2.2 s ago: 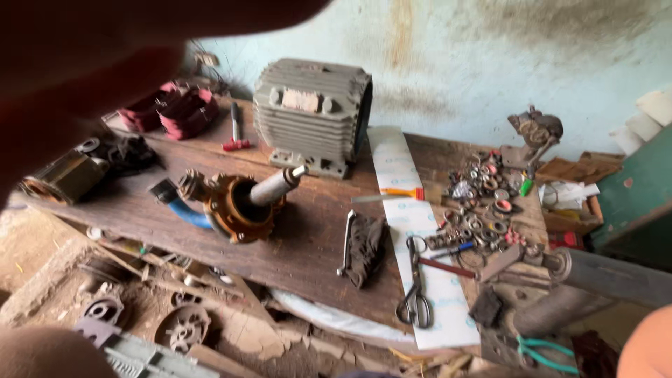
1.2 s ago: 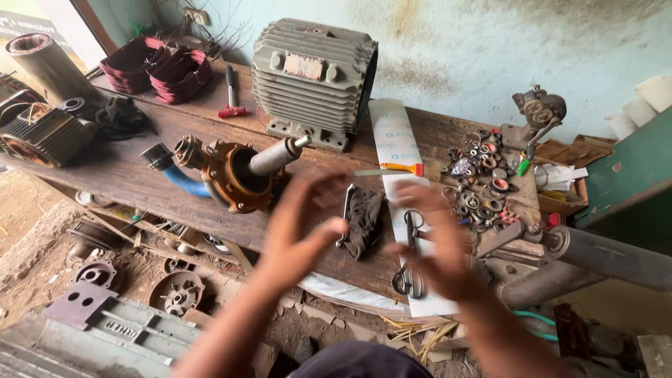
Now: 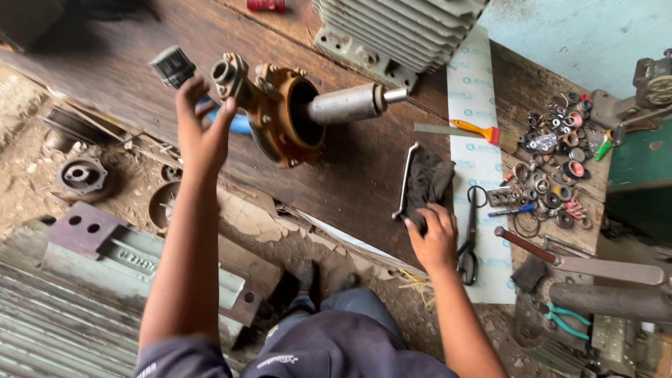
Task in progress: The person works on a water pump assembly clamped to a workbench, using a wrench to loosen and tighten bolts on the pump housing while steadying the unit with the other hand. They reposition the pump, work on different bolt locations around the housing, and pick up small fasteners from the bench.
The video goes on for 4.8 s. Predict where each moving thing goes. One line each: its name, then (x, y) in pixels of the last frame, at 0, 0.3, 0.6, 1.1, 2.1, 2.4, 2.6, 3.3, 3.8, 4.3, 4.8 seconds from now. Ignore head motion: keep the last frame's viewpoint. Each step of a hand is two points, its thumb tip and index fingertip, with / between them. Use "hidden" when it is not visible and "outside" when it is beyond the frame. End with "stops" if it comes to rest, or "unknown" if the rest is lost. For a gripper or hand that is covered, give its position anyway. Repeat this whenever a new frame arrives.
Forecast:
rusty water pump assembly with steel rotor and blue hose: (286, 113) (287, 116) (285, 122) (293, 117) (306, 117) (309, 116) (311, 115) (310, 115) (306, 117) (297, 115) (289, 109)
silver offset ring wrench: (404, 182) (406, 177) (396, 198) (352, 203) (362, 207) (358, 204) (360, 203) (371, 195) (366, 172) (352, 168) (336, 168)
left hand: (237, 106)/(203, 81) (241, 84)/(228, 67) (245, 101)/(228, 90) (274, 108)/(251, 98) (290, 109)/(250, 82) (292, 110)/(254, 81) (292, 109)/(253, 81) (291, 107)/(252, 79) (291, 107)/(254, 79) (279, 101)/(248, 72) (267, 89)/(246, 58)
right hand: (406, 220)/(417, 209) (396, 187)/(403, 171) (401, 200)/(395, 179) (362, 204)/(354, 193) (365, 201)/(352, 193) (359, 195)/(353, 179) (360, 189)/(349, 181) (364, 183)/(358, 179) (370, 197)/(366, 180) (361, 182)/(361, 171) (349, 182)/(345, 164)

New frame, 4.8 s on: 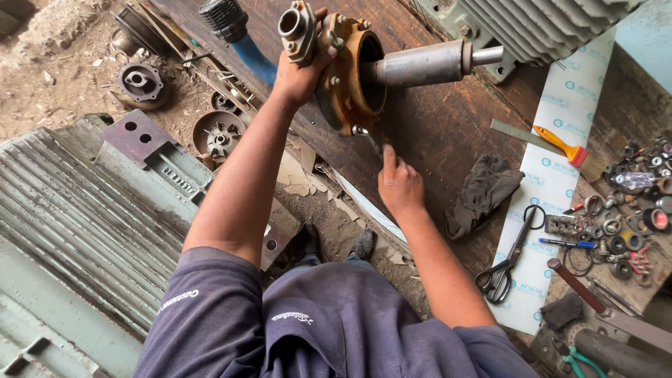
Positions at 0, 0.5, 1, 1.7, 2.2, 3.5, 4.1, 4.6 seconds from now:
rusty water pump assembly with steel rotor and blue hose: (349, 76) (345, 72) (345, 78) (342, 83) (337, 83) (344, 67) (342, 70) (334, 86)
silver offset ring wrench: (378, 150) (411, 176) (434, 103) (345, 31) (326, 37) (326, 129) hidden hidden
left hand: (334, 50)/(322, 11) (337, 48)/(323, 7) (338, 58)/(318, 43) (345, 62)/(330, 32) (344, 66)/(317, 11) (340, 47)/(336, 27) (339, 45)/(331, 23) (282, 147)/(265, 127)
right hand: (387, 168)/(389, 150) (403, 181)/(403, 156) (413, 80)/(410, 84) (328, 13)/(343, 40) (311, 41)/(325, 54) (307, 187)/(315, 183) (327, 124)/(349, 111) (338, 215)/(341, 209)

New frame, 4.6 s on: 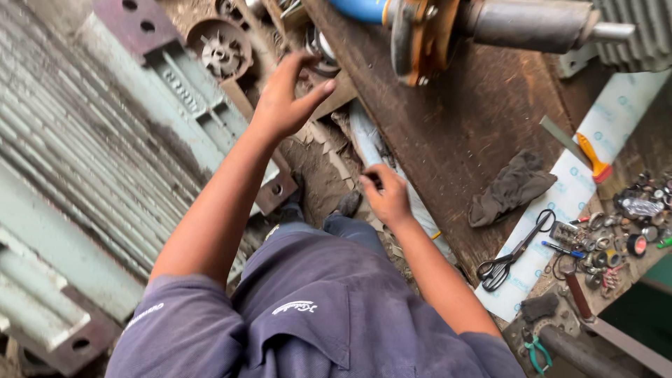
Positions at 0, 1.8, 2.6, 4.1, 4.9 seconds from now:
rusty water pump assembly with steel rotor and blue hose: (430, 26) (430, 26) (430, 26) (418, 29) (410, 36)
silver offset ring wrench: hidden (322, 190) (390, 147) (419, 175) (428, 164)
left hand: (332, 88)/(315, 57) (292, 190)/(278, 161) (344, 197)/(349, 192) (406, 48)/outside (404, 42)/outside
right hand: (363, 177)/(368, 171) (326, 207)/(321, 205) (403, 175)/(401, 160) (439, 167)/(425, 172) (455, 152)/(438, 157)

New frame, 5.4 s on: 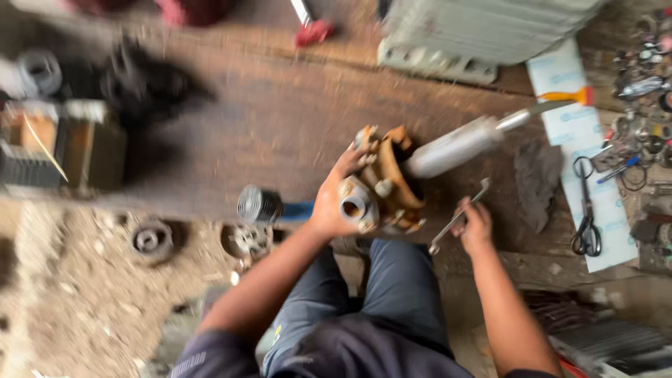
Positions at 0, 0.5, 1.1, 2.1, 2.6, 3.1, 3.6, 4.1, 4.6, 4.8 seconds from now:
rusty water pump assembly with steel rotor and blue hose: (386, 181) (386, 182) (380, 170) (382, 165) (383, 174) (383, 177) (381, 177) (386, 191) (384, 192) (376, 195)
silver offset ring wrench: (460, 215) (457, 210) (455, 193) (392, 234) (451, 217) (382, 148) (401, 232) (461, 190) (440, 179) (440, 179)
left hand: (383, 216)/(363, 156) (380, 192)/(359, 146) (372, 168)/(362, 138) (372, 171)/(362, 143) (370, 173)/(360, 147) (373, 173)/(360, 145) (375, 181)/(356, 152) (377, 191)/(374, 187) (374, 205)/(374, 180) (365, 208)/(348, 166)
right hand: (466, 195)/(458, 205) (473, 201)/(459, 202) (450, 192)/(445, 191) (383, 235)/(384, 223) (435, 219)/(432, 213) (369, 142)/(379, 150) (389, 242)/(391, 234) (448, 191)/(458, 187) (383, 185)/(389, 180) (378, 179)/(384, 177)

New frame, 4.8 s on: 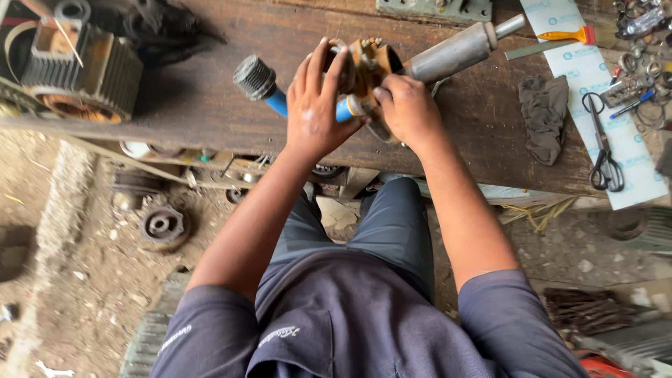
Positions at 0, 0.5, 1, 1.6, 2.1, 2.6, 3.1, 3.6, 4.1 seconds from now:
right hand: (377, 89)/(383, 89) (385, 95)/(384, 88) (383, 88)/(390, 95) (393, 99)/(384, 89) (381, 84)/(390, 94) (384, 98)/(383, 88) (383, 92)/(388, 90) stops

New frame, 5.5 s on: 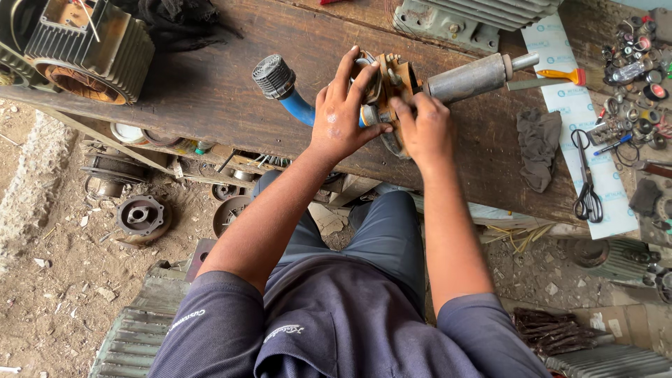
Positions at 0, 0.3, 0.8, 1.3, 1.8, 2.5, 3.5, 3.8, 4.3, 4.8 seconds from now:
small metal nut: hidden hidden hidden hidden hidden (430, 125) (501, 166) (510, 164) stops
right hand: (398, 102)/(408, 109) (399, 105)/(404, 107) (397, 103)/(405, 109) (402, 102)/(409, 107) (399, 106)/(404, 104) (435, 123)/(435, 121) (488, 157)/(495, 154) (409, 130)/(413, 118) (397, 116)/(398, 106) (417, 109)/(420, 104)

